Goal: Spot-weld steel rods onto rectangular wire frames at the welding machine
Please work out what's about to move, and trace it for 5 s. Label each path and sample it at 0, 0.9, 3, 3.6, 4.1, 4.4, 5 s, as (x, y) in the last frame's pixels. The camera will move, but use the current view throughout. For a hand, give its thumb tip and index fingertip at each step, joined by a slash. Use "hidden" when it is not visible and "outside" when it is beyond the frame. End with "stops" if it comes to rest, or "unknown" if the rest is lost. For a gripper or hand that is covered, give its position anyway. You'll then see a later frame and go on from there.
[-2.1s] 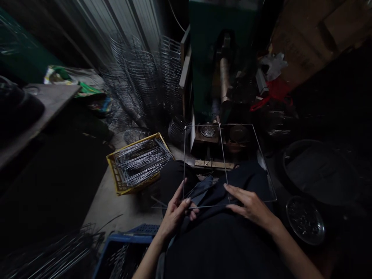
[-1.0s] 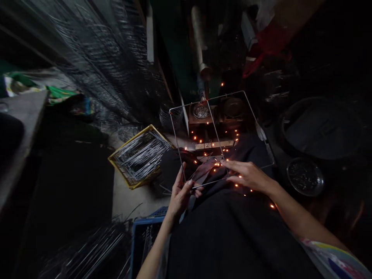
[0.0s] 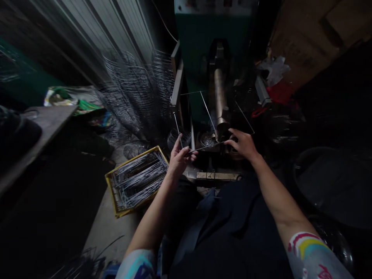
rectangular wire frame with crossbar: (210, 119) (214, 131) (226, 164) (225, 166) (226, 155) (219, 155) (219, 150)
small metal pin: hidden hidden (309, 214) (286, 206) (226, 159) (224, 158) (220, 152)
left hand: (189, 148)/(181, 135) (189, 162)/(183, 146) (221, 172)/(215, 178) (216, 174)/(214, 181) (209, 172)/(205, 180) (204, 171)/(203, 178) (201, 169)/(199, 177)
right hand: (225, 142)/(227, 130) (253, 137)/(250, 139) (308, 220)/(305, 212) (288, 210)/(283, 207) (225, 162)/(225, 166) (222, 159)/(223, 162) (220, 153)/(220, 158)

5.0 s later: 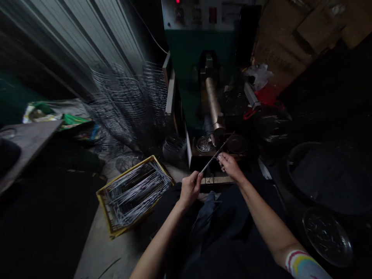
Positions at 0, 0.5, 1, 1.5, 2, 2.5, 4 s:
rectangular wire frame with crossbar: (217, 153) (216, 149) (214, 149) (213, 148) (212, 150) (218, 141) hidden
left hand: (201, 174)/(200, 182) (201, 172)/(199, 180) (200, 170)/(197, 179) (199, 169)/(197, 178) (199, 168)/(197, 177) (205, 161)/(202, 170) (86, 213)/(95, 214)
right hand: (218, 156)/(219, 161) (217, 153)/(218, 157) (216, 151)/(218, 155) (216, 150)/(216, 155) (216, 150)/(218, 156) (221, 144)/(223, 151) (216, 213)/(218, 215)

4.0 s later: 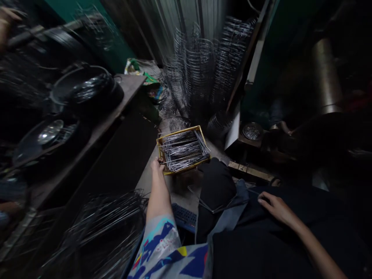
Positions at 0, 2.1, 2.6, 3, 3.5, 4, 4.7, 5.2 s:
rectangular wire frame: hidden (278, 156) outside (293, 216) (283, 189) (306, 190) (297, 189) (298, 190)
straight steel rod: hidden hidden hidden outside outside outside (297, 185) (302, 189)
left hand: (157, 149)/(161, 153) (272, 164)/(268, 164) (290, 190)/(292, 190) (252, 238)/(236, 206) (246, 216)/(232, 192) (260, 213)/(239, 187) (256, 217)/(235, 188) (257, 216)/(238, 188)
right hand: (259, 199)/(258, 201) outside outside outside outside (361, 270)/(370, 243) (302, 239)/(294, 213) (303, 240)/(298, 213)

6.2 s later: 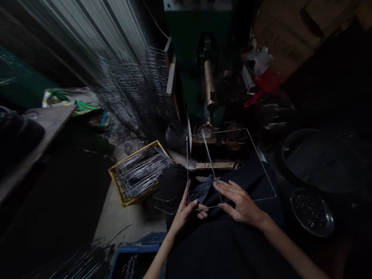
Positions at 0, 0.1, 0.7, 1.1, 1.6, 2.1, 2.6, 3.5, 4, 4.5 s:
rectangular wire frame: (226, 167) (226, 166) (227, 167) (221, 168) (219, 165) (221, 165) (220, 164) (206, 110) (204, 107) (204, 106)
straight steel rod: (212, 165) (219, 163) (232, 159) (216, 167) (219, 163) (220, 164) (219, 162) (205, 109) (204, 106) (203, 106)
left hand: (198, 200)/(187, 186) (197, 199)/(187, 185) (195, 201)/(187, 185) (192, 202)/(183, 185) (192, 203)/(181, 185) (192, 204)/(181, 187) (191, 202)/(181, 185) (188, 133)/(180, 123) (186, 127)/(178, 120) (186, 129)/(178, 120)
right hand: (221, 206)/(214, 186) (226, 199)/(220, 182) (234, 194)/(231, 175) (226, 205)/(218, 187) (229, 206)/(220, 187) (231, 207)/(222, 189) (231, 204)/(221, 186) (220, 130)/(220, 119) (219, 124)/(220, 114) (240, 110)/(239, 111)

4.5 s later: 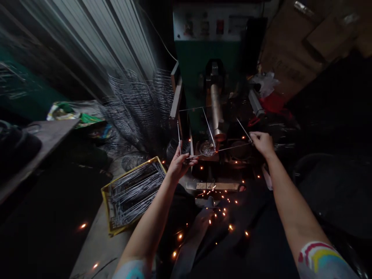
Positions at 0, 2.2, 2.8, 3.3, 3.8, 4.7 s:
rectangular wire frame: (210, 130) (232, 182) (219, 171) (217, 167) (219, 165) (216, 157)
small metal pin: hidden hidden hidden (225, 177) (221, 166) (219, 158)
left hand: (190, 155)/(181, 143) (224, 197)/(224, 200) (208, 192)/(211, 193) (202, 186)/(201, 192) (201, 187)/(202, 192) (199, 181)/(201, 186)

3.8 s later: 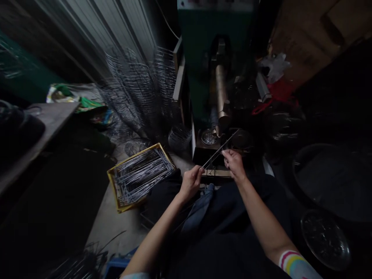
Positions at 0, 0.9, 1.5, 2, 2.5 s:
rectangular wire frame: (220, 150) (218, 141) (218, 140) (217, 139) (224, 133)
small metal pin: (223, 151) (221, 143) (220, 141) (220, 140) hidden
left hand: (202, 169)/(204, 174) (201, 164)/(202, 169) (201, 162)/(202, 166) (201, 159)/(203, 164) (206, 153)/(206, 157)
right hand: (223, 151)/(223, 155) (221, 144)/(222, 148) (220, 143)/(221, 146) (220, 141)/(220, 145) (226, 137)/(227, 142)

